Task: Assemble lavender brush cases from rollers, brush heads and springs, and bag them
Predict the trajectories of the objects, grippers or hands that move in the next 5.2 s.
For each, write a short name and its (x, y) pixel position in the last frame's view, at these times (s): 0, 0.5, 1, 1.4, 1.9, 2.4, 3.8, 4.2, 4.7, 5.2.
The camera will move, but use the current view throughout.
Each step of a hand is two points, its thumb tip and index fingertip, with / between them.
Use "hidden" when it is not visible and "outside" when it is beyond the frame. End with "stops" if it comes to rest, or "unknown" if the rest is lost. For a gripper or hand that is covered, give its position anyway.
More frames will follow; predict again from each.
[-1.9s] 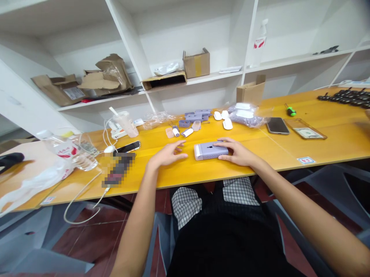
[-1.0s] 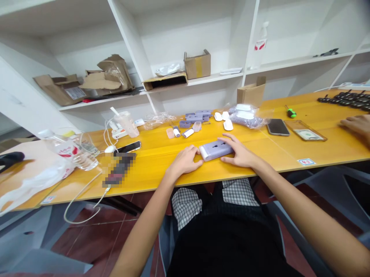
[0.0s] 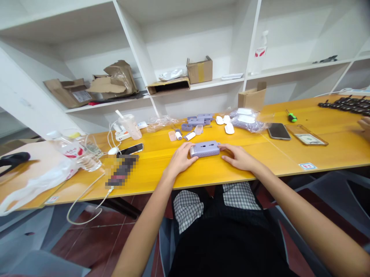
lavender brush case body: (205, 149) (211, 147) (211, 147) (211, 147) (211, 147) (211, 142) (201, 146) stops
white oval brush head: (229, 129) (229, 129) (229, 129) (229, 129) (229, 128) (223, 127) (204, 137) (201, 138) (201, 137) (205, 136)
left hand: (195, 157)/(197, 146) (190, 156)/(192, 149) (191, 154)/(192, 148) (189, 150)/(188, 144) (188, 143)/(191, 140) (207, 150)/(207, 137) (196, 137)/(197, 139) (200, 142)/(197, 134) (201, 144)/(199, 135) (201, 148)/(198, 131)
right hand: (223, 157)/(216, 146) (222, 154)/(223, 144) (223, 151)/(223, 143) (231, 146)/(228, 142) (226, 133)/(227, 127) (225, 130)/(224, 125) (210, 140)/(208, 134) (209, 137)/(211, 138) (208, 139)/(207, 135) (212, 134)/(212, 135)

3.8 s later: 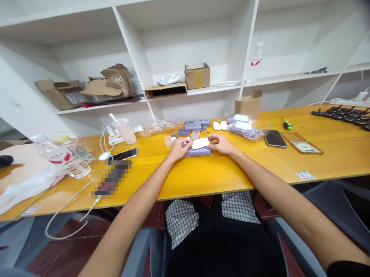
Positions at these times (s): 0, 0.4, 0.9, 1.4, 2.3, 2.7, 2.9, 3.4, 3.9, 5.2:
left hand: (192, 143)/(193, 145) (196, 149)/(194, 140) (197, 150)/(196, 141) (197, 155)/(195, 137) (198, 155)/(197, 141) (199, 157)/(198, 142) stops

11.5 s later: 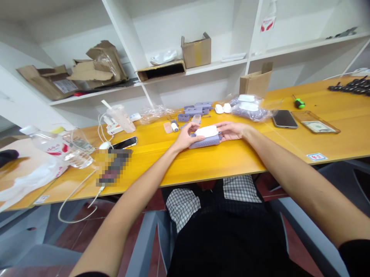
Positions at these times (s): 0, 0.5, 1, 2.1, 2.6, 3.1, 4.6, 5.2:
lavender brush case body: (206, 141) (205, 140) (206, 140) (206, 138) (205, 136) (197, 146) (192, 153) (203, 140)
white oval brush head: (206, 132) (206, 130) (206, 131) (206, 128) (203, 128) (200, 137) (195, 145) (202, 134)
left hand: (206, 138)/(200, 128) (204, 137)/(200, 127) (207, 142)/(202, 128) (204, 132)/(201, 125) (205, 137)/(205, 124) (202, 131)/(207, 132) (204, 131)/(203, 141) (200, 146)/(201, 131)
right hand: (216, 132)/(210, 128) (216, 131)/(211, 128) (217, 133)/(213, 127) (216, 131)/(210, 128) (213, 128)/(207, 129) (205, 150)/(197, 132) (207, 153)/(199, 140) (209, 138)/(206, 132)

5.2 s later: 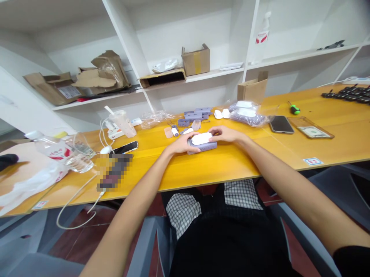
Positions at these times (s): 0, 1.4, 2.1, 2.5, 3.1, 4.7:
left hand: (200, 151)/(201, 136) (186, 155)/(186, 146) (181, 151)/(183, 144) (173, 135)/(170, 126) (178, 136)/(178, 135) (177, 127)/(176, 125)
right hand: (208, 143)/(205, 137) (227, 148)/(225, 141) stops

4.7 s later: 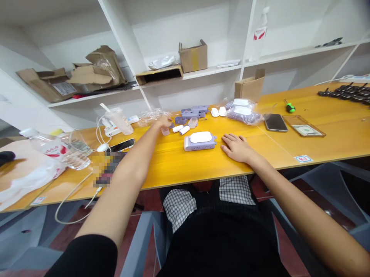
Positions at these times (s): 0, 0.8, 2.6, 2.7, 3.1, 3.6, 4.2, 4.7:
lavender brush case body: (200, 143) (200, 143) (200, 143) (200, 143) (200, 143) (200, 143) (194, 136) (192, 136)
white oval brush head: (201, 137) (201, 137) (201, 137) (201, 137) (201, 137) (201, 137) (195, 130) (193, 131)
small lavender slider piece: hidden hidden hidden (159, 145) (162, 151) (183, 159) (205, 150) (214, 152)
metal coil spring: hidden hidden hidden (170, 144) (170, 149) (192, 160) (214, 148) (219, 140)

